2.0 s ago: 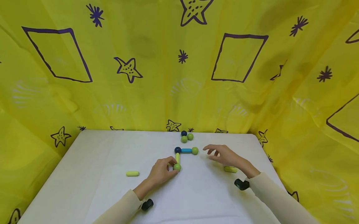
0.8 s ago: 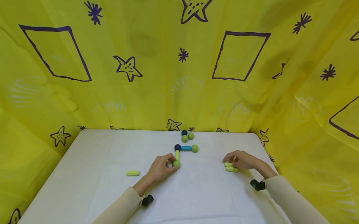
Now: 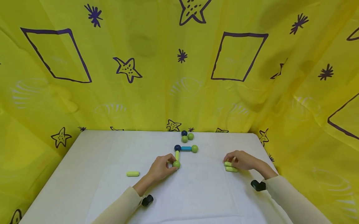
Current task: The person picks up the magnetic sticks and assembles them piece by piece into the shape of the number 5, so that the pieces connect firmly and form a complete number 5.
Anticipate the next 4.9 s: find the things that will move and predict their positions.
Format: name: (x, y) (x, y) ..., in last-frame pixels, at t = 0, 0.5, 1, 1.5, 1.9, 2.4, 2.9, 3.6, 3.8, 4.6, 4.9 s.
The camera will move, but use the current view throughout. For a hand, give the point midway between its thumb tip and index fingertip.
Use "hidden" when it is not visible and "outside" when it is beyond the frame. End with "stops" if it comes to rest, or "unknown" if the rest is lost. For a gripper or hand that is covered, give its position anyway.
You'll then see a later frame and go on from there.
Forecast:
light green magnetic stick: (229, 164) (229, 159) (223, 159) (210, 159) (198, 161) (190, 163) (187, 164) stops
right hand: (230, 165) (230, 160) (225, 159) (212, 159) (200, 162) (193, 164) (189, 164) (187, 165) (188, 165) (191, 164) (199, 162)

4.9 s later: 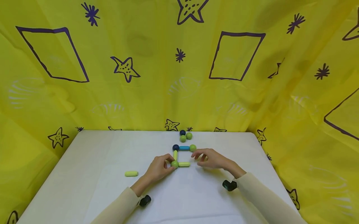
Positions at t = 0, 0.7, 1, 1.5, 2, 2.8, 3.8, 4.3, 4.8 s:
green magnetic ball: (189, 136) (189, 136) (189, 136) (189, 136) (189, 136) (188, 136) (194, 136) (199, 141) (201, 151)
right hand: (197, 162) (208, 159) (208, 157) (203, 144) (196, 135) (189, 137) (195, 137) (200, 141) (203, 153)

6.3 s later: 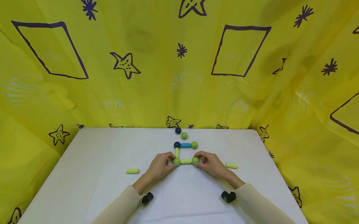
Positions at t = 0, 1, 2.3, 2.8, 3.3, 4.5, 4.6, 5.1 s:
light green magnetic stick: (232, 166) hidden (231, 165) (231, 165) (231, 165) (222, 163) (220, 163) (209, 167)
right hand: (197, 162) (209, 160) (231, 166) (231, 167) (231, 166) (223, 164) (221, 165) (210, 168)

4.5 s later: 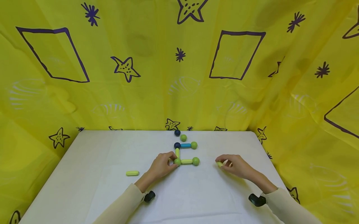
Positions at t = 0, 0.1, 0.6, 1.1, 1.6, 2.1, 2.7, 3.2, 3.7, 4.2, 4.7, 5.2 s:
light green magnetic stick: (220, 164) (218, 164) (208, 168) (200, 169) (199, 169) stops
right hand: (222, 165) (220, 166) (209, 169) (202, 170) (201, 169) (199, 169) (199, 169) (199, 170) (203, 169) (206, 165) (205, 152) (194, 141)

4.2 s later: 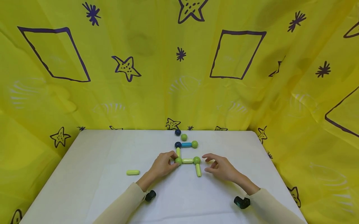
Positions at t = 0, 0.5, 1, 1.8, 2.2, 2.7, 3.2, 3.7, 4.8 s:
light green magnetic stick: (188, 161) (188, 161) (188, 161) (188, 161) (188, 161) (188, 161) (188, 161) (188, 159) (187, 153)
green magnetic ball: (197, 161) (197, 161) (197, 161) (197, 161) (197, 161) (197, 161) (197, 161) (197, 159) (196, 152)
light green magnetic stick: (199, 170) (199, 170) (199, 170) (199, 170) (199, 170) (199, 170) (199, 170) (198, 168) (197, 162)
green magnetic ball: (184, 137) (184, 137) (184, 137) (183, 137) (183, 137) (183, 137) (184, 136) (191, 135) (204, 159)
green and blue magnetic stick-and-ball assembly: (178, 152) (178, 152) (178, 152) (178, 152) (178, 153) (178, 152) (178, 152) (178, 151) (179, 145)
left hand: (181, 162) (181, 162) (181, 162) (181, 162) (181, 162) (181, 162) (181, 162) (181, 160) (182, 154)
right hand: (207, 165) (205, 152) (194, 141) (186, 136) (184, 137) (184, 138) (186, 137) (193, 137) (206, 159)

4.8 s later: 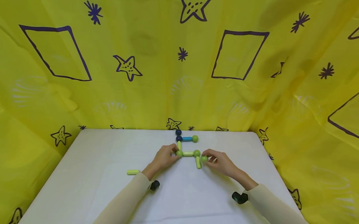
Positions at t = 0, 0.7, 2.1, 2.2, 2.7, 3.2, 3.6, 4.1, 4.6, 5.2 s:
green magnetic ball: (204, 159) (203, 172) (205, 174) (205, 174) (205, 175) (205, 175) (204, 175) (201, 172) stops
left hand: (182, 154) (182, 154) (202, 161) (203, 163) (204, 165) (204, 165) (204, 163) (203, 162) stops
right hand: (206, 160) (205, 173) (207, 175) (207, 175) (208, 175) (208, 176) (207, 175) (204, 173) stops

